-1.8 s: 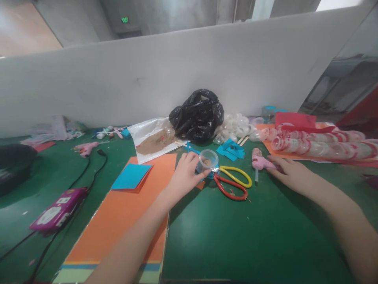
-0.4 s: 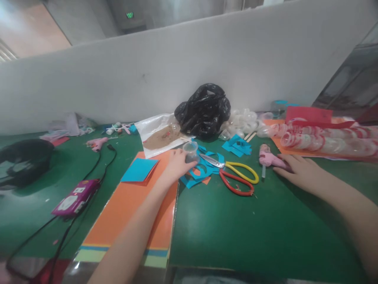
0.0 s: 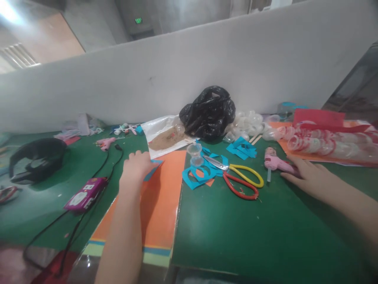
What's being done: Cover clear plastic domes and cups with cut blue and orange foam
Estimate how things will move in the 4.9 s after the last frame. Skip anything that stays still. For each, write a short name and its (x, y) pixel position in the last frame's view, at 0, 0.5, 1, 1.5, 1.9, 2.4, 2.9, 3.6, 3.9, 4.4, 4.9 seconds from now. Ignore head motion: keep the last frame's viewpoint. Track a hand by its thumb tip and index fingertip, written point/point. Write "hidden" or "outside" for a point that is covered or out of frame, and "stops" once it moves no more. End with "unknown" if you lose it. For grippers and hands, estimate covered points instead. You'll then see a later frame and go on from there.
folded blue sheet: (151, 169) (151, 169) (152, 162) (151, 158) (166, 140) (234, 182) (242, 177) (249, 179) (249, 179) (250, 184) (250, 186)
left hand: (157, 161)/(150, 158) (160, 168)/(153, 167) (159, 165)/(153, 168) (147, 162)/(149, 163) (163, 132)/(164, 136) (240, 165)/(229, 173) (238, 168)/(233, 165) (241, 176)/(241, 178) (242, 175)/(241, 178) (243, 178)/(241, 183) (243, 181)/(241, 184)
right hand: (282, 172)/(283, 163) (281, 172)/(286, 161) (280, 171)/(283, 162) (281, 168)/(284, 159) (288, 152)/(280, 149) (238, 177)/(233, 172) (241, 170)/(248, 176) (248, 164)/(252, 175) (248, 165)/(252, 175) (247, 164)/(255, 176) (247, 165)/(256, 178)

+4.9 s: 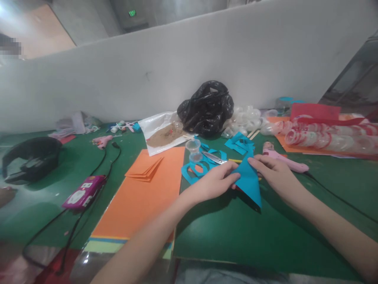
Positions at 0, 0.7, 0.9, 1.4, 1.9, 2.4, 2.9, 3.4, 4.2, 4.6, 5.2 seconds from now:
folded blue sheet: (248, 179) (248, 199) (248, 199) (231, 178) (226, 168) (228, 159) (236, 173) (231, 167) (236, 168) (237, 169) (238, 172)
left hand: (241, 175)/(239, 178) (246, 169)/(237, 169) (242, 167)/(237, 172) (226, 151)/(221, 159) (214, 146)/(212, 154) (222, 152)/(221, 159) (229, 160)/(227, 163) (228, 163)/(228, 164) (240, 171)/(242, 169) (243, 172)/(244, 171) (236, 165)/(236, 173)
right hand: (245, 159)/(254, 172) (238, 172)/(239, 182) (237, 175)/(235, 183) (239, 172)/(243, 183) (244, 171)/(257, 184) (246, 169)/(255, 187) (247, 174)/(237, 170) (244, 177)/(234, 177) (240, 165)/(246, 176) (240, 166)/(244, 170) (240, 167)/(237, 163)

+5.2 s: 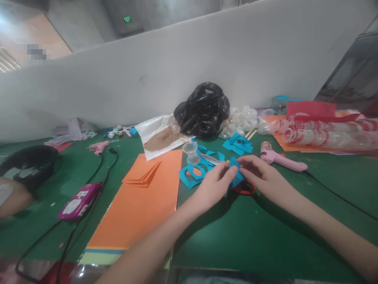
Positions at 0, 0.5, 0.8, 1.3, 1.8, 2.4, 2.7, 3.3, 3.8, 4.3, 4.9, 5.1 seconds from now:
folded blue sheet: (236, 174) (235, 179) (236, 181) (232, 182) (232, 182) (232, 182) (232, 180) (227, 171) (228, 173) stops
left hand: (234, 167)/(234, 175) (235, 170)/(227, 177) (235, 169)/(232, 174) (233, 166)/(228, 173) (233, 166)/(228, 171) (234, 165)/(227, 171) (233, 162)/(227, 169) (224, 156)/(218, 163) (225, 159)/(223, 164) (230, 164)/(228, 168) stops
right hand: (239, 169)/(236, 165) (234, 171)/(237, 175) (236, 171)/(236, 176) (234, 175)/(233, 177) (232, 175)/(234, 178) (233, 175)/(235, 179) (233, 172)/(239, 178) (236, 173)/(235, 170) (236, 176)/(239, 173) (234, 181)/(234, 177) (234, 178)/(236, 181) (234, 177)/(236, 180)

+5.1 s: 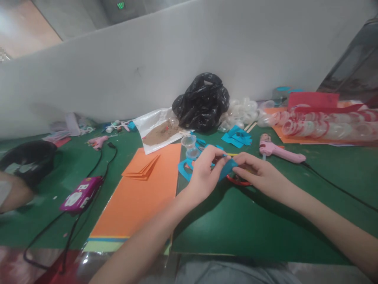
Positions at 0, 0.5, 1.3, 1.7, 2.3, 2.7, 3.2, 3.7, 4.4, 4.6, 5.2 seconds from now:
folded blue sheet: (228, 166) (230, 169) (228, 167) (227, 166) (234, 162) (241, 161) (241, 165) (241, 166) (240, 165) (240, 167) (229, 168)
left hand: (228, 156)/(226, 160) (231, 160)/(231, 161) (228, 151)/(224, 155) (226, 152)/(223, 156) (227, 153)/(223, 156) (228, 159)/(227, 161) (232, 162)/(236, 163) (233, 164)/(234, 171) (232, 163)/(233, 170) (234, 165)/(233, 171) (228, 157)/(227, 164)
right hand: (231, 168)/(233, 172) (228, 170)/(229, 168) (231, 161)/(231, 170) (230, 162)/(235, 171) (238, 154)/(235, 158) (241, 151)/(241, 157) (237, 156)/(236, 157) (238, 156)/(236, 161) (238, 156)/(238, 162) (238, 158)/(239, 166) (231, 165)/(233, 174)

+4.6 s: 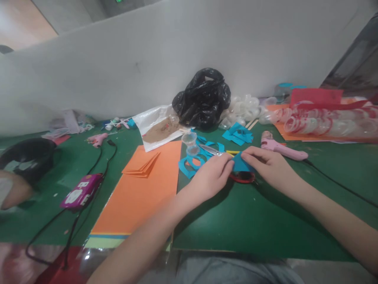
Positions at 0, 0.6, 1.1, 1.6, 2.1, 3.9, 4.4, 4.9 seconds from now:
folded blue sheet: (241, 164) (229, 165) (222, 156) (232, 153) (230, 152) (204, 131) (202, 130) (191, 125)
scissors with red and yellow handles: (237, 173) (237, 173) (237, 173) (237, 173) (237, 173) (255, 144) (241, 162) (238, 165)
left hand: (234, 163)/(233, 168) (229, 155)/(228, 161) (211, 143)/(212, 148) (229, 156)/(223, 148) (228, 154)/(222, 155) (206, 138)/(203, 143) (202, 138)/(200, 141) (193, 133)/(193, 138)
right hand: (239, 155)/(240, 163) (232, 162)/(234, 172) (237, 159)/(236, 164) (237, 156)/(240, 163) (233, 160)/(236, 169) (240, 145)/(254, 159) (236, 161)/(241, 175) (228, 169)/(238, 172)

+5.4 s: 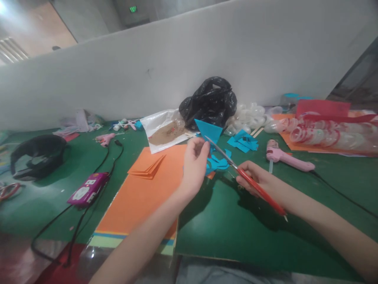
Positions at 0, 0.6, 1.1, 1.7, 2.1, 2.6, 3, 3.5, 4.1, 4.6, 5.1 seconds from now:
folded blue sheet: (210, 132) (213, 132) (213, 132) (216, 133) (219, 134) (218, 134) (220, 136) (221, 138) (225, 140) (225, 140) (222, 141)
left hand: (207, 142)/(206, 146) (209, 143)/(208, 147) (209, 142)/(208, 148) (213, 143)/(211, 150) (216, 144)/(213, 151) (217, 146)/(214, 153) (222, 146)/(216, 155) (223, 148)/(218, 157) (223, 151)/(219, 158) (221, 149)/(218, 153) (219, 148)/(218, 154)
right hand: (230, 176)/(240, 179) (231, 176)/(241, 179) (229, 177)/(242, 180) (230, 177)/(242, 179) (237, 180)/(240, 181) (234, 178)/(241, 180) (234, 177)/(241, 180) (238, 180)/(238, 180) (237, 178)/(238, 179) (236, 176)/(239, 179) (233, 176)/(239, 180)

